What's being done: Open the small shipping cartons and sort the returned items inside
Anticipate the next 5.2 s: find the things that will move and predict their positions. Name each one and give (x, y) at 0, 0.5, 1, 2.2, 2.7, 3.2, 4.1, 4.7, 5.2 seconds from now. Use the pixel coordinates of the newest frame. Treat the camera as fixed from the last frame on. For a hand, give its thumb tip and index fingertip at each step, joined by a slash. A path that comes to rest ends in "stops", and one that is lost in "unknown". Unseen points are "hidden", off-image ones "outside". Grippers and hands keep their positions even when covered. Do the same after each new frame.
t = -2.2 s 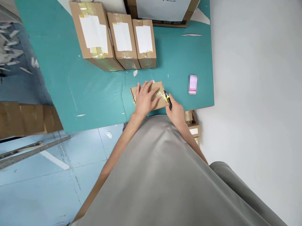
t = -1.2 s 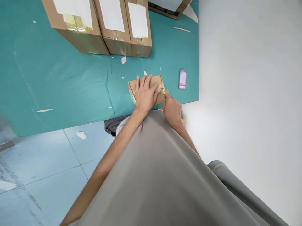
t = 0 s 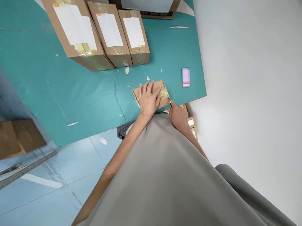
small brown shipping carton: (152, 95) (140, 101) (151, 97) (156, 97) (156, 98) (146, 99) (161, 91) stops
black and yellow utility knife: (170, 104) (163, 96) (171, 88) (157, 97) (186, 91) (186, 89) (175, 79) (156, 101) (156, 105)
left hand: (162, 95)/(162, 88) (129, 105)/(125, 94) (142, 105)/(130, 94) (145, 105)/(138, 95) (144, 105)/(138, 95) (130, 106)/(123, 97) (145, 88)/(143, 87) (147, 89)/(142, 87) (146, 91)/(143, 89)
right hand: (172, 109)/(172, 101) (161, 93)/(160, 94) (170, 89)/(169, 91) (152, 100)/(148, 101) (183, 94)/(178, 94) (183, 89)/(183, 93) (171, 84)/(174, 84) (157, 104)/(153, 98) (156, 107)/(153, 106)

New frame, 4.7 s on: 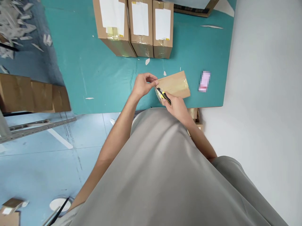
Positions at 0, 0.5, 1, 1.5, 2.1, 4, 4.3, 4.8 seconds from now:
small brown shipping carton: (173, 87) (173, 89) (174, 89) (176, 85) (173, 79) (157, 87) (164, 87) (157, 85)
black and yellow utility knife: (165, 97) (163, 101) (177, 101) (189, 94) (187, 90) (182, 90) (188, 89) (189, 88)
left hand: (159, 83)/(155, 80) (158, 85)/(156, 82) (159, 82)/(156, 81) (167, 81)/(165, 74) (181, 91)/(183, 82) (145, 96)/(139, 88) (149, 93)/(148, 93) (148, 96)/(142, 83)
right hand: (165, 100)/(162, 93) (162, 103)/(161, 101) (175, 103)/(175, 96) (186, 93)/(185, 91) (185, 92)/(187, 87) (179, 86)/(177, 90) (187, 86)/(184, 91) (187, 84)/(184, 85)

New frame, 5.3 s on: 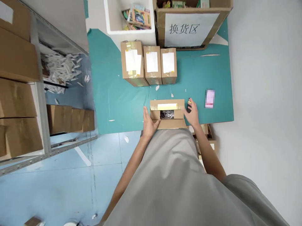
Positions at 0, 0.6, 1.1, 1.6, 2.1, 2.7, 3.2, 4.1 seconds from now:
clear plastic air wrap: (167, 114) (167, 114) (167, 114) (176, 109) (170, 112) (125, 108) (119, 126) (119, 126)
left hand: (161, 118)/(146, 106) (161, 117)/(161, 114) (153, 117)/(146, 107) (172, 115)/(169, 101) (164, 108)/(168, 107) (134, 102)/(132, 96) (160, 107)/(162, 101) (157, 110)/(161, 105)
right hand: (184, 106)/(188, 98) (178, 91)/(178, 88) (175, 112)/(172, 109) (186, 110)/(182, 108) (170, 112)/(167, 108) (135, 103)/(130, 102) (176, 112)/(175, 109) unknown

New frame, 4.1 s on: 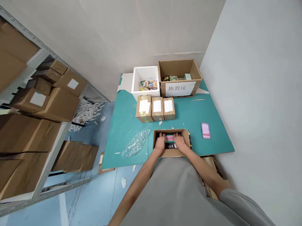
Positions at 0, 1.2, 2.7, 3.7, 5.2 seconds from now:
green and pink product box: (170, 138) (174, 116) (158, 82) (173, 91) (172, 92)

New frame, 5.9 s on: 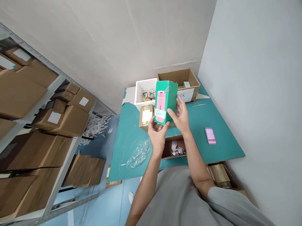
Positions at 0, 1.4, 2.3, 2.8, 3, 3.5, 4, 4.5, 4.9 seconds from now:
green and pink product box: (166, 103) (167, 105) (167, 111) (167, 128) (176, 119) (171, 119) (181, 113) (183, 76) (189, 78)
left hand: (170, 122)/(157, 116) (165, 124)/(161, 119) (162, 126)/(160, 120) (158, 122)/(159, 119) (165, 130)/(162, 124) (167, 108)/(165, 107) (173, 114)/(172, 117) (182, 85)/(180, 84) (190, 86)/(188, 85)
right hand: (167, 109)/(175, 94) (170, 108)/(171, 96) (164, 114)/(173, 95) (167, 138)/(171, 129) (182, 114)/(186, 109) (180, 119)/(173, 126) (185, 109)/(187, 108) (182, 80)/(182, 79) (188, 80)/(189, 79)

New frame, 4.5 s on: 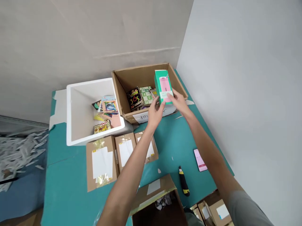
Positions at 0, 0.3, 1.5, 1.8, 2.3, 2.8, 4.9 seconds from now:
green and pink product box: (164, 87) (170, 82) (169, 89) stops
crumpled white paper scraps: (163, 202) (163, 202) (163, 202) (163, 202) (170, 198) (169, 189) outside
left hand: (164, 105)/(160, 101) (173, 95)/(171, 94) (127, 211)/(120, 205) outside (176, 191)/(171, 183) (167, 195)/(168, 187) outside
right hand: (164, 97)/(163, 90) (170, 86)/(170, 83) (186, 184)/(184, 178) (182, 218)/(178, 214) (171, 208)/(171, 194) (167, 194)/(166, 184) outside

